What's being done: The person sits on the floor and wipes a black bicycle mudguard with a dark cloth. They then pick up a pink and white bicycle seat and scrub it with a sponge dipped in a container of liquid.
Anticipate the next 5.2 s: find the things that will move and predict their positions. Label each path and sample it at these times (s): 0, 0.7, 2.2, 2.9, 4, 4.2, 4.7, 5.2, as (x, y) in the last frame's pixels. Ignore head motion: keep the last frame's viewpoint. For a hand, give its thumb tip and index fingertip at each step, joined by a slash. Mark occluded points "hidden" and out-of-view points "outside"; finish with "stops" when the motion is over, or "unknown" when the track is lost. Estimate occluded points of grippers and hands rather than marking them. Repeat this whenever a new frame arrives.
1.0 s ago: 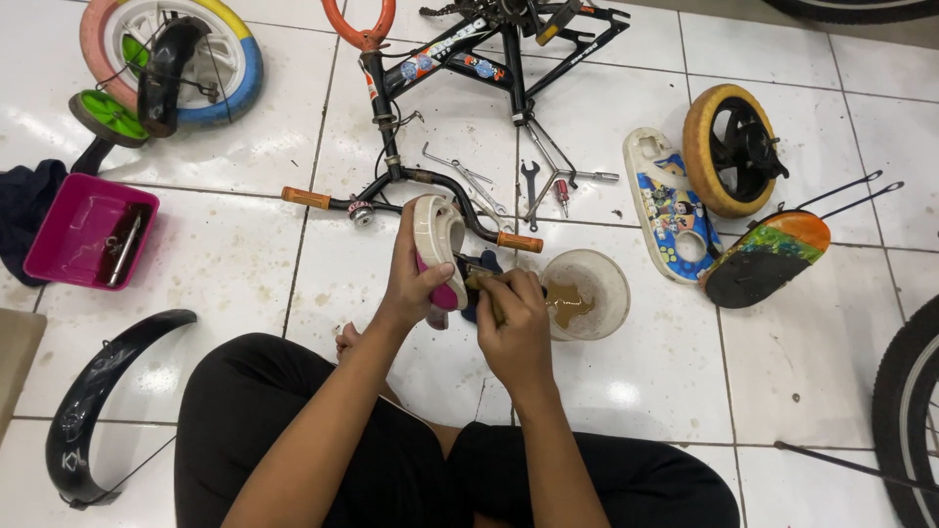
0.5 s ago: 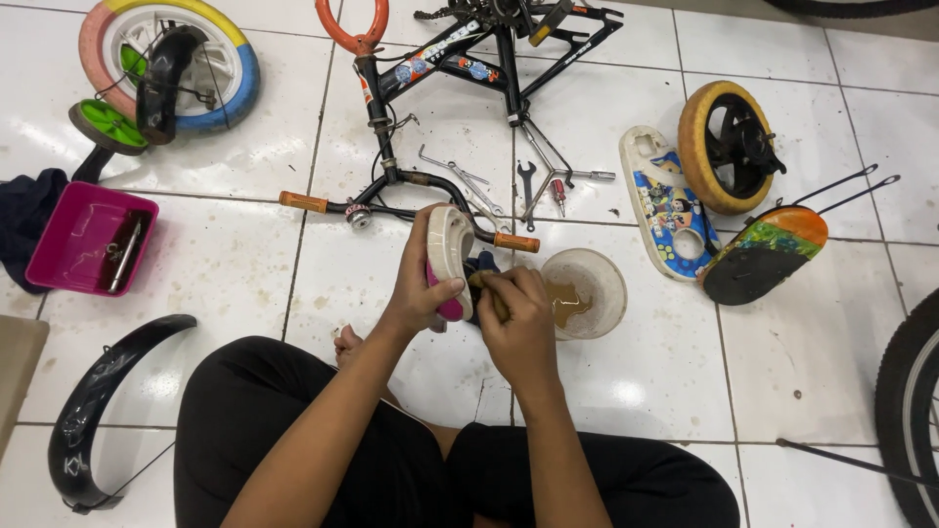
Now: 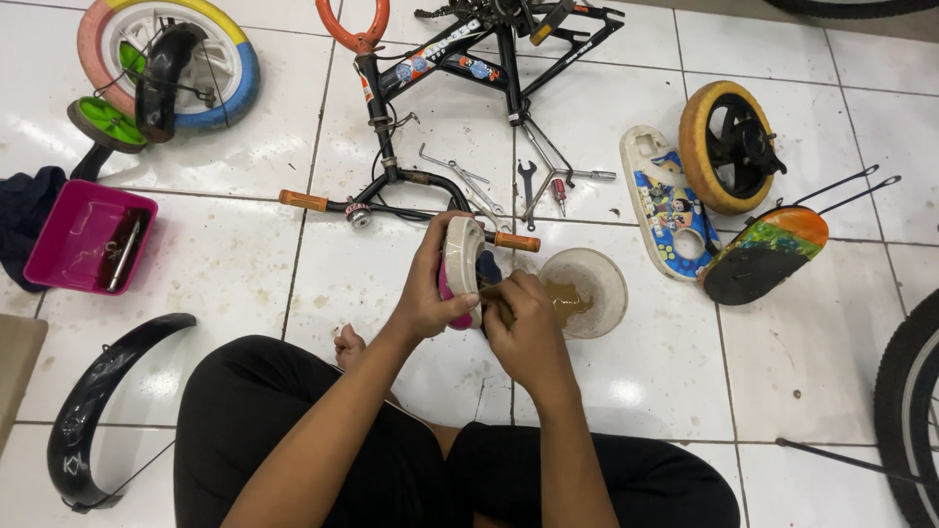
pink and white bicycle seat: (461, 270) (455, 266) (430, 263) (451, 255) (460, 258) stops
yellow sponge: (502, 308) (499, 300) (491, 307) (499, 303) (511, 300) (513, 300) (519, 304) (517, 321)
left hand: (478, 303)/(471, 217) (469, 300)/(467, 212) (369, 212)/(413, 200) (416, 216)/(459, 224) (413, 225)/(455, 227) (423, 230)/(465, 228) (433, 236)/(463, 242) (454, 242)/(458, 259)
right hand: (490, 307)/(481, 296) (491, 289)/(482, 280) (444, 315)/(476, 294) (456, 309)/(484, 292) (509, 295)/(497, 282) (494, 279)/(486, 283) (500, 279)/(491, 293) (508, 275)/(498, 297)

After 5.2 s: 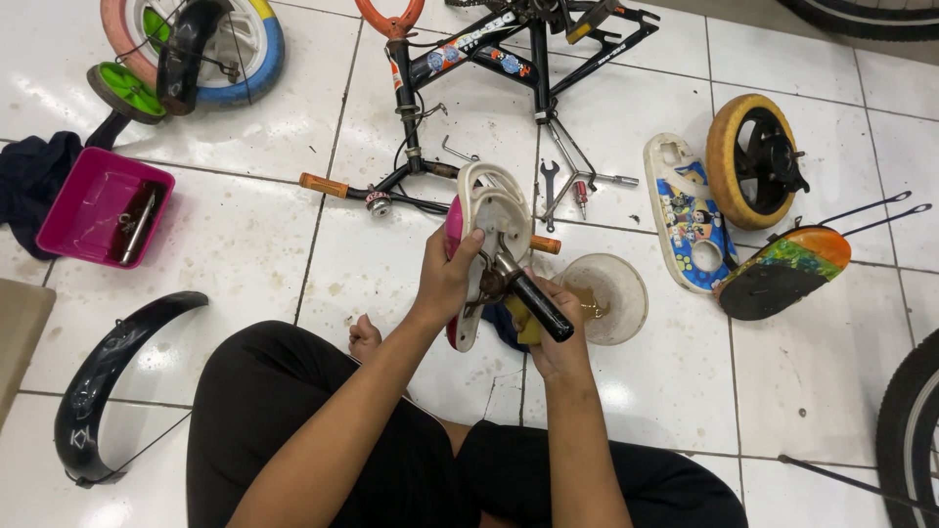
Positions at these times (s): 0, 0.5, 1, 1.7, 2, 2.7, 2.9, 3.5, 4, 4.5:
pink and white bicycle seat: (487, 246) (487, 244) (488, 238) (504, 212) (501, 198) (508, 209) (512, 216) (525, 225) (508, 210) (509, 210)
yellow sponge: (537, 315) (553, 309) (564, 335) (558, 308) (549, 301) (546, 312) (561, 306) (553, 305) (549, 294) (572, 293)
left hand: (480, 231)/(481, 248) (489, 227)/(485, 241) (505, 232)/(486, 236) (492, 229)/(501, 200) (461, 210)/(486, 187) (475, 275)/(489, 196) (468, 278)/(492, 209) (460, 280)/(503, 212) (493, 260)/(475, 205) (499, 257)/(476, 203)
right hand: (531, 268)/(519, 290) (560, 263)/(538, 277) (526, 299)/(526, 308) (526, 301)/(534, 287) (510, 297)/(521, 293) (544, 282)/(534, 292) (520, 301)/(532, 298) (525, 319)/(526, 308) (509, 293)/(527, 284) (582, 290)/(593, 265)

